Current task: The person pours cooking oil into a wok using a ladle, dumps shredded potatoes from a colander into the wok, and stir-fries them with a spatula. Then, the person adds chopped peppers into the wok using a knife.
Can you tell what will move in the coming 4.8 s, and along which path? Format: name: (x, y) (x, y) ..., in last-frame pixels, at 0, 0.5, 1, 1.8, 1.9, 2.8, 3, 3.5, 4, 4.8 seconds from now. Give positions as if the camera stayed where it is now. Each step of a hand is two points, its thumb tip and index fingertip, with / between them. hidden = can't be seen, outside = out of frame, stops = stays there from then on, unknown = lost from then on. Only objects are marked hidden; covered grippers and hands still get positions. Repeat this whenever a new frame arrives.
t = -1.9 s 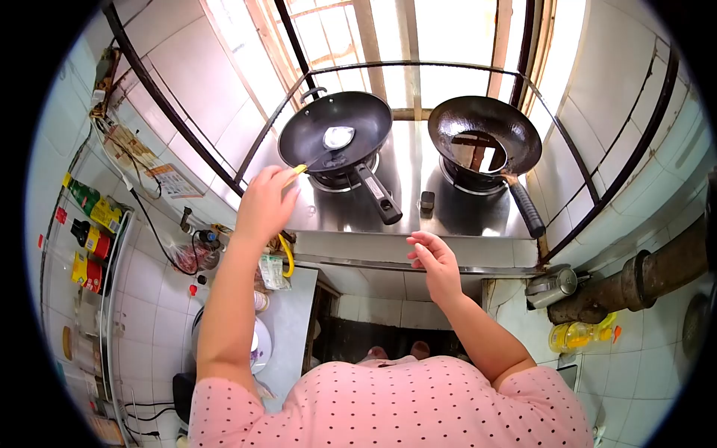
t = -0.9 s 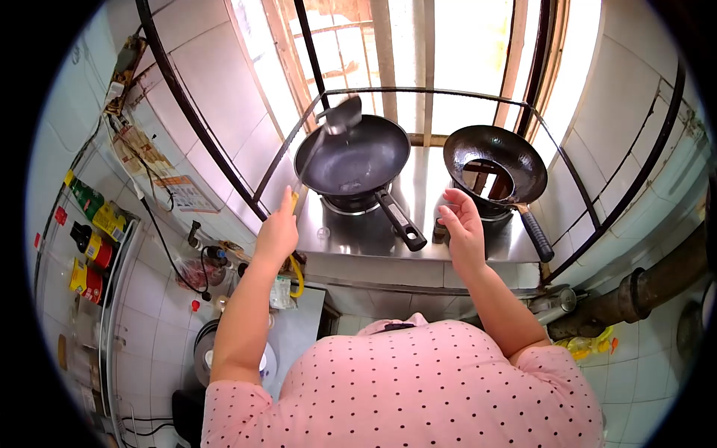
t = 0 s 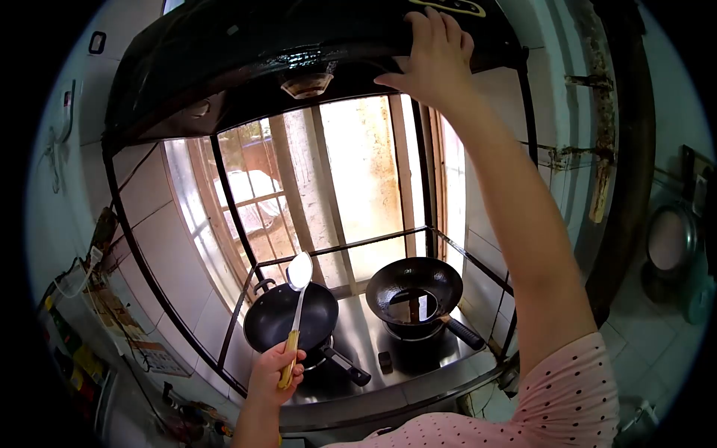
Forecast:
metal spatula with yellow handle: (297, 316) (300, 312) (281, 335) (264, 349) (262, 353) (265, 345) (273, 338) (269, 349) (277, 335) (275, 342)
left hand: (291, 348)/(296, 344) (299, 348)/(303, 340) (288, 374)/(280, 359) (268, 394)/(262, 378) (266, 396)/(259, 381) (235, 373)/(244, 358) (255, 369)/(256, 351) (238, 379)/(245, 363) (263, 362)/(259, 348) (247, 347)/(244, 346)
right hand: (388, 73)/(414, 13) (409, 53)/outside (342, 351)/(347, 334) (342, 364)/(333, 364) (340, 365)/(333, 363) (342, 361)/(332, 362) (342, 361)/(333, 362) (351, 369)/(343, 358) (355, 383)/(350, 350) (367, 381)/(351, 369)

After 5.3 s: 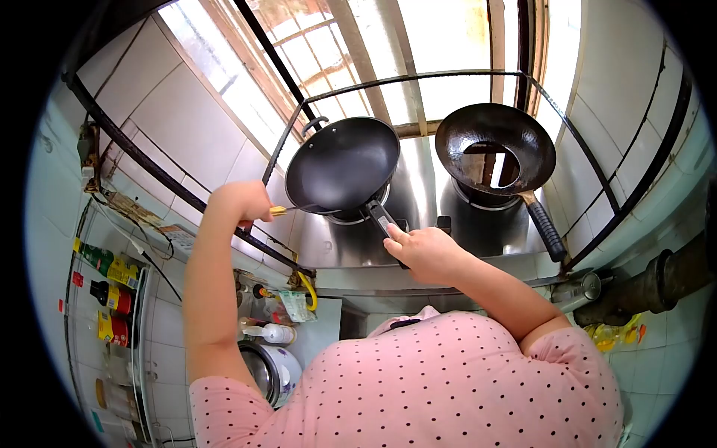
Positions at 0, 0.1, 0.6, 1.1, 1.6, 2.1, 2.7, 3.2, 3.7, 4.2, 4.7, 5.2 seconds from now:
metal spatula with yellow handle: (296, 208) (288, 204) (306, 199) (288, 206) (311, 186) (308, 190) (298, 189) (311, 207) (321, 206) stops
black nonstick wok with helper handle: (343, 164) (342, 164) (343, 165) (339, 165) (342, 164) (340, 166) (339, 168) (332, 169) stops
left hand: (268, 220)/(264, 218) (253, 212)/(255, 205) (268, 207)/(273, 202) (260, 211)/(250, 212) (291, 229)/(279, 208) (293, 238)/(296, 237) (286, 243)/(285, 237) (295, 253)/(292, 233) (304, 257)/(308, 235) stops

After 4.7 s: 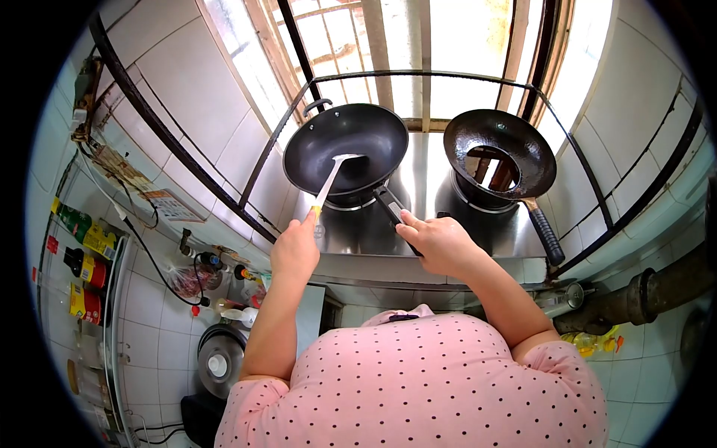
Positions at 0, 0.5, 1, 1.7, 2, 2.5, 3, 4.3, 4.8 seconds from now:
metal spatula with yellow handle: (327, 185) (327, 186) (327, 185) (328, 184) (327, 185) (327, 185) (323, 189) (321, 192) (312, 169)
left hand: (305, 237)/(311, 214) (305, 237)/(311, 214) (305, 236)/(312, 213) (306, 235)/(313, 213) (306, 234)/(312, 213) (306, 235)/(312, 212) (306, 235)/(313, 214) (306, 233)/(312, 213) (290, 201)/(290, 191)

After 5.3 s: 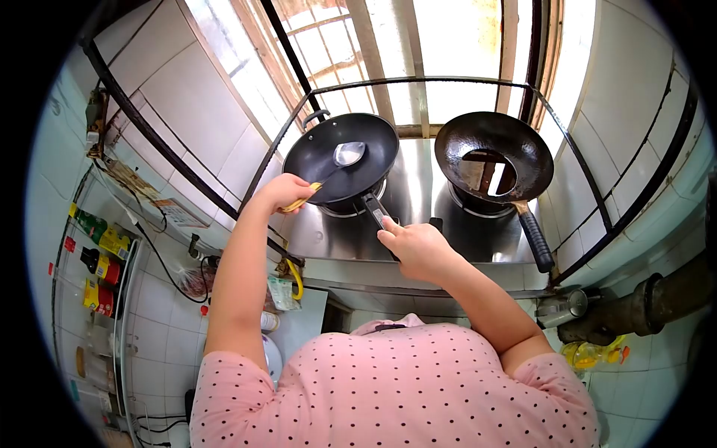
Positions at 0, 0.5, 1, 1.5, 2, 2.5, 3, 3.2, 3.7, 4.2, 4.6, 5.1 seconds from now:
metal spatula with yellow handle: (326, 177) (299, 189) (315, 173) (313, 174) (321, 177) (325, 177) (346, 149) (334, 141) (305, 138) (305, 144) (296, 151) (304, 156)
dark brown iron wok with ribbed handle: (494, 158) (494, 158) (494, 158) (494, 158) (493, 158) (491, 152) (470, 117) (450, 108) (415, 102) (401, 100) (391, 104) (394, 106)
left hand: (312, 193)/(313, 196) (275, 200)/(276, 203) (287, 216)/(278, 195) (279, 214)/(281, 198) (293, 219)/(297, 209) (295, 220)/(299, 208) (298, 193)/(306, 172) (286, 181)/(296, 160) (260, 162)/(271, 150) (262, 158)/(272, 153) (249, 156)/(262, 155) (257, 165)/(269, 162)
right hand: (409, 259)/(392, 240) (407, 257)/(394, 242) (410, 268)/(405, 229) (440, 253)/(442, 235) (539, 233)/(520, 230) (523, 243)/(512, 233) (513, 226)/(498, 215) (497, 213)/(481, 204) (458, 185)/(448, 179) (439, 176)/(433, 171) (432, 176)/(427, 171) (434, 185)/(428, 178)

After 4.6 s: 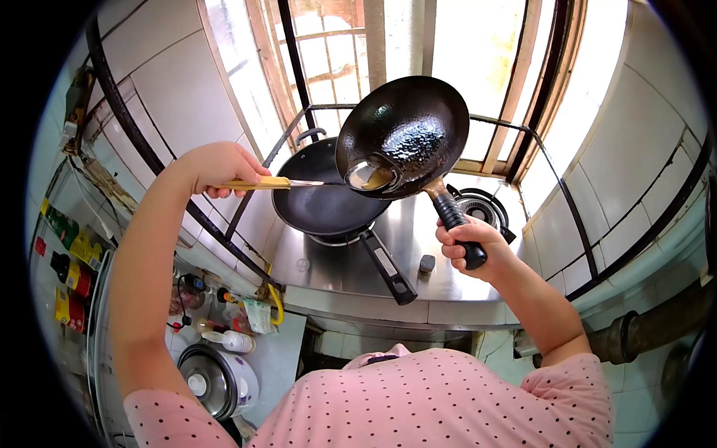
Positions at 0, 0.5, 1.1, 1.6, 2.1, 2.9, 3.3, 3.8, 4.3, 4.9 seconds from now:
metal spatula with yellow handle: (306, 183) (313, 189) (315, 178) (282, 192) (282, 199) (314, 166) (325, 195) (308, 182) (284, 205) (279, 193)
dark brown iron wok with ribbed handle: (402, 138) (408, 141) (421, 144) (439, 144) (442, 147) (428, 145) (422, 142) (423, 142) (443, 145) (449, 146)
left hand: (252, 182)/(265, 181) (260, 193)/(272, 190) (265, 191)/(274, 184) (230, 209)/(240, 203) (253, 229)/(253, 215) (273, 185)/(276, 172) (274, 200)/(283, 196) (255, 196)/(264, 193) (244, 219)/(249, 215) (237, 221)/(240, 209)
right hand: (455, 231)/(446, 222) (456, 240)/(446, 229) (466, 240)/(456, 230) (481, 236)/(473, 227) (489, 240)/(475, 233) (470, 243)/(461, 234) (464, 238)/(455, 227) (467, 233)/(456, 225) (484, 235)/(474, 227) (487, 241)/(475, 232)

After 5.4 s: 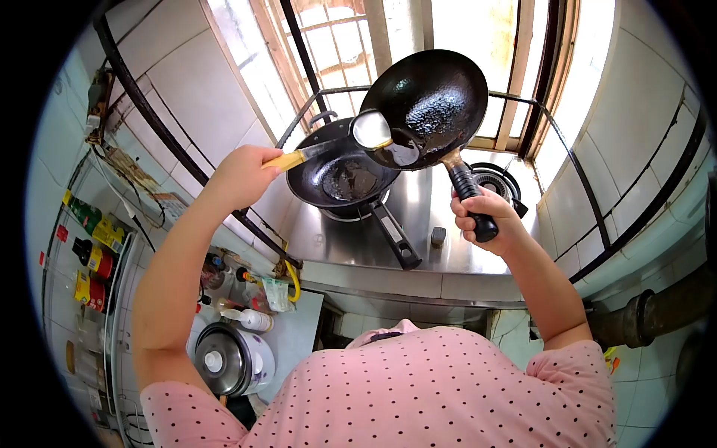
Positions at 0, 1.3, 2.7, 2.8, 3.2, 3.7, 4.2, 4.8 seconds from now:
metal spatula with yellow handle: (316, 149) (282, 173) (328, 108) (329, 110) (348, 144) (316, 171) (316, 177) (308, 197)
dark brown iron wok with ribbed handle: (423, 110) (433, 111) (434, 119) (439, 120) (468, 134) (519, 174) (504, 176) (499, 175)
left hand: (277, 168)/(278, 157) (243, 184)/(247, 181) (272, 157)/(278, 131) (273, 161)/(280, 134) (289, 168)/(300, 165) (279, 215)/(280, 193) (283, 222)/(286, 203) (264, 231)/(272, 213)
right hand: (467, 200)/(460, 193) (476, 195)/(465, 190) (472, 202)/(459, 202) (476, 203)/(464, 203) (502, 213)/(488, 212) (531, 244)/(521, 238) (522, 252)/(512, 245) (537, 250)/(509, 242)

